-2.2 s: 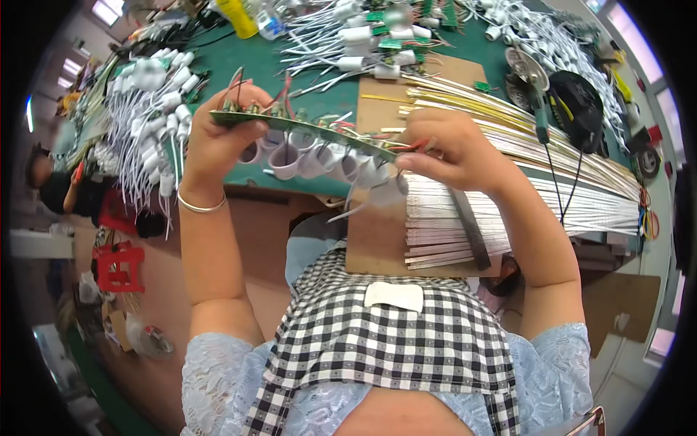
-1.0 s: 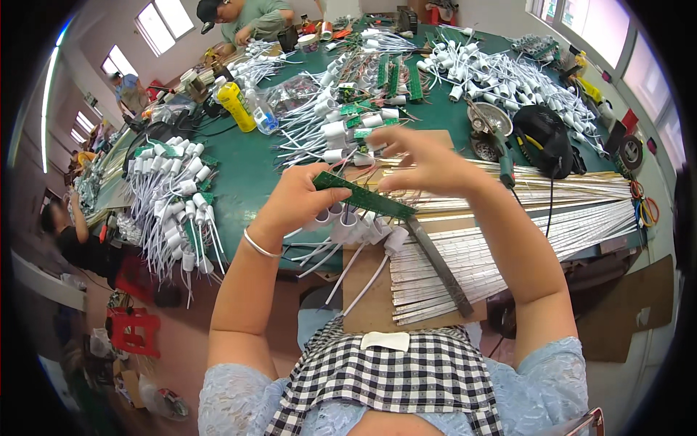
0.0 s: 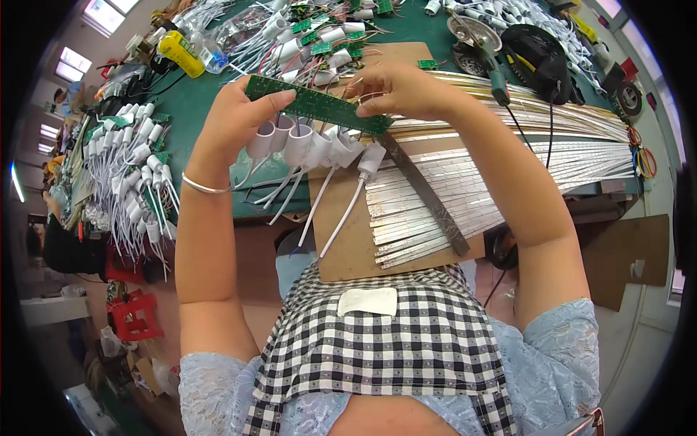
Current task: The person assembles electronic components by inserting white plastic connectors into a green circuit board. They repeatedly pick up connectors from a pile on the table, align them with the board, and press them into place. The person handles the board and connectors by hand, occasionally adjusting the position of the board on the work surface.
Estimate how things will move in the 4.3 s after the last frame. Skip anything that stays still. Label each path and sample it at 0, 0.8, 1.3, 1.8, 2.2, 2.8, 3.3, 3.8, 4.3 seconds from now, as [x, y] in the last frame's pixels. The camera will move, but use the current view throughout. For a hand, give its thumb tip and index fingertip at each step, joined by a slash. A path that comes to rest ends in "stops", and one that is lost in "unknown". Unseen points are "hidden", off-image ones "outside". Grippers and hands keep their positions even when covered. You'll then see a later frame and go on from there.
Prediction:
green circuit board strip with white connectors: [318, 107] [325, 138] [315, 135] [335, 135] [332, 131] [338, 129] [296, 105] [332, 112] [305, 125]
left hand: [292, 95]/[284, 91] [302, 151]/[291, 134] [293, 137]/[279, 136] [300, 131]/[289, 129] [297, 119]/[291, 116] [305, 124]/[290, 128] [231, 110]/[228, 111] [311, 117]/[320, 99] [275, 132]/[295, 110]
right hand: [353, 107]/[346, 87] [353, 112]/[360, 112] [354, 149]/[329, 89] [449, 32]/[439, 38] [363, 134]/[354, 112] [333, 100]/[328, 81] [426, 98]/[385, 65] [382, 101]/[384, 100] [341, 118]/[342, 102]

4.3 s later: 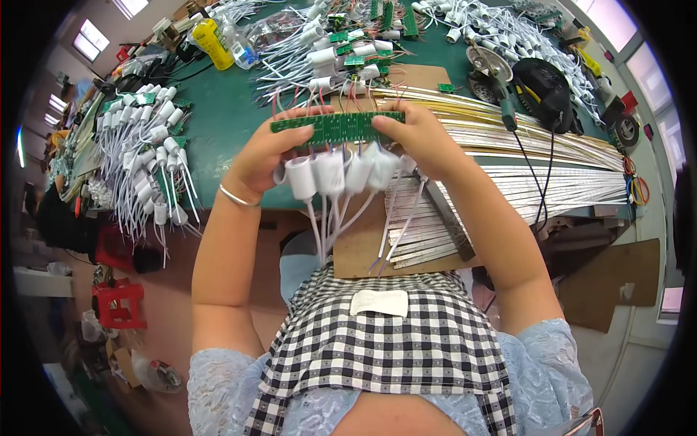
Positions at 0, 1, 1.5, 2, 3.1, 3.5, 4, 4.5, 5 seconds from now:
green circuit board strip with white connectors: [338, 128] [323, 129] [323, 121] [331, 126] [310, 130] [354, 38] hidden hidden hidden
small green board piece with two white connectors: hidden hidden [372, 175] [372, 175] [372, 175] [372, 175] [372, 175] [368, 137] [343, 143]
left hand: [314, 128]/[331, 112] [319, 134]/[330, 115] [323, 126]/[328, 111] [327, 117]/[333, 109] [312, 96]/[306, 82] [347, 79]/[331, 33] [345, 93]/[347, 55] [374, 120]/[374, 109] [341, 103]/[356, 103]
right hand: [371, 125]/[370, 113] [344, 127]/[337, 125] [336, 130]/[335, 126] [334, 131]/[337, 126] [301, 134]/[299, 117] [348, 21]/[350, 26] [465, 118]/[463, 121] [387, 136]/[382, 119] [337, 131]/[344, 126]

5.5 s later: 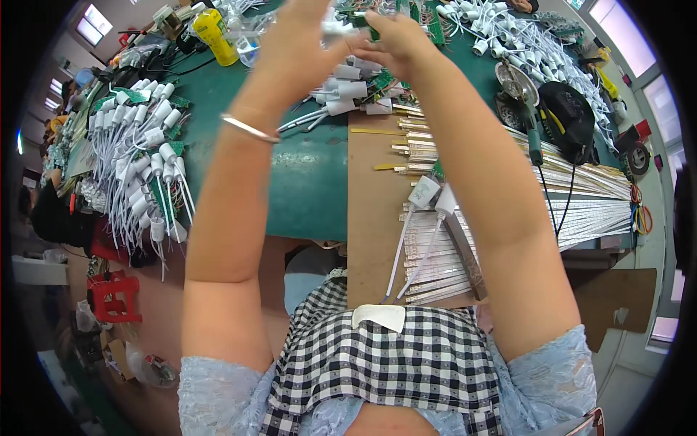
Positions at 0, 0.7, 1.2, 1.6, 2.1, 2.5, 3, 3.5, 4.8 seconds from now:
small green board piece with two white connectors: [435, 185] [451, 183] [395, 173] [300, 3] [350, 32] hidden hidden hidden hidden
left hand: [366, 46]/outside [442, 165]/[435, 147] [387, 123]/[388, 106] [230, 12]/[240, 12] [288, 40]/[283, 39] [344, 19]/[353, 9] [202, 69]/[203, 64] [136, 170]/[130, 162] [117, 127]/[99, 111]
right hand: [367, 19]/[370, 25] [445, 166]/[451, 160] [375, 145]/[373, 137] outside [385, 28]/[396, 32] [346, 70]/[343, 32] [350, 66]/[358, 28] [324, 199]/[307, 181] [322, 199]/[309, 180]

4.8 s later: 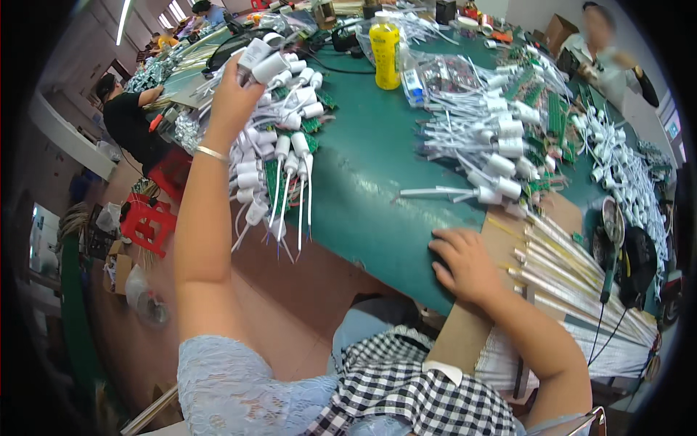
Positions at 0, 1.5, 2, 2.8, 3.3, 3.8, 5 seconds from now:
green circuit board strip with white connectors: [255, 63] [443, 341] [449, 331] [489, 346] [486, 348] [466, 340] [469, 342]
left hand: [266, 84]/[252, 54] [407, 299]/[410, 288] [458, 330]/[462, 295] [467, 341]/[535, 307] [471, 342]/[535, 309] [453, 324]/[462, 321] [460, 349]/[473, 336]
right hand: [439, 267]/[437, 244] [483, 393]/[488, 340] [447, 377]/[437, 345] [511, 323]/[494, 320] [504, 348]/[502, 338] [460, 376]/[483, 370] [464, 363]/[473, 361]

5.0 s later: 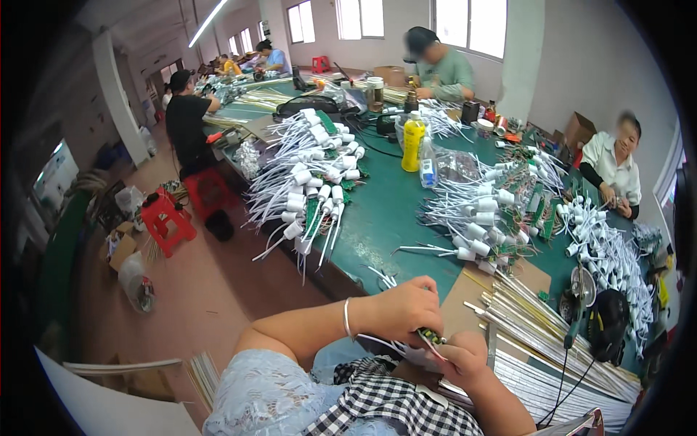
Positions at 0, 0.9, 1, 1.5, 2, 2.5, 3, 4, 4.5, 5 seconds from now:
green circuit board strip with white connectors: [431, 339] [458, 329] [461, 329] [428, 333] [440, 327] [439, 323] [446, 327] [460, 323] [436, 336] [428, 341]
left hand: [424, 348]/[435, 335] [457, 333]/[455, 317] [452, 331]/[454, 314] [418, 337]/[422, 323] [423, 319]/[427, 306] [425, 317]/[427, 305] [431, 317]/[432, 304] [443, 311]/[442, 295] [421, 323]/[427, 319] [414, 323]/[421, 323]
right hand: [426, 359]/[433, 348] [462, 326]/[467, 316] [477, 318]/[482, 315] [435, 359]/[437, 326] [481, 331]/[488, 328] [453, 336]/[451, 323] [486, 323]/[490, 304] [461, 296]/[465, 283] [446, 374]/[450, 332] [446, 374]/[452, 355]

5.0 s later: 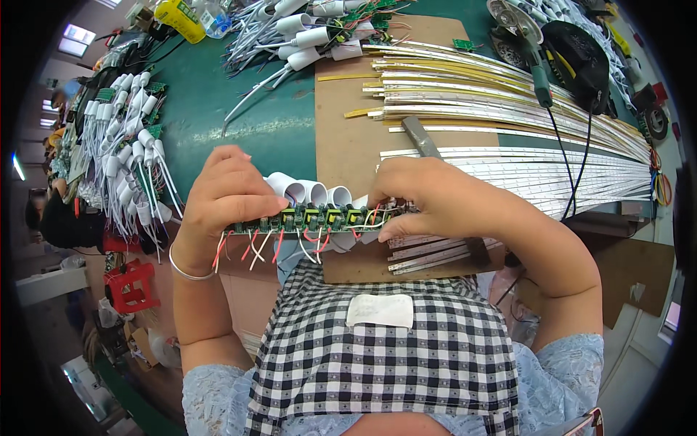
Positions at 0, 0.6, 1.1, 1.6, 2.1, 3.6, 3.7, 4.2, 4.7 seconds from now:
green circuit board strip with white connectors: [316, 219] [340, 181] [340, 180] [352, 199] [332, 235] [366, 129] [372, 129] [372, 133] [379, 124]
left hand: [271, 215]/[281, 207] [295, 181]/[289, 160] [295, 171]/[292, 151] [302, 198]/[299, 177] [277, 229]/[283, 223] [315, 111]/[309, 104] [324, 110]/[318, 103] [330, 115]/[327, 104] [338, 107]/[333, 101]
right hand: [385, 239]/[376, 205] [516, 165]/[482, 121] [467, 159]/[428, 111] [440, 259]/[437, 250] [421, 260]/[401, 219] [505, 78]/[474, 60] [436, 106]/[428, 76] [398, 96]/[396, 82] [356, 89]/[362, 77]

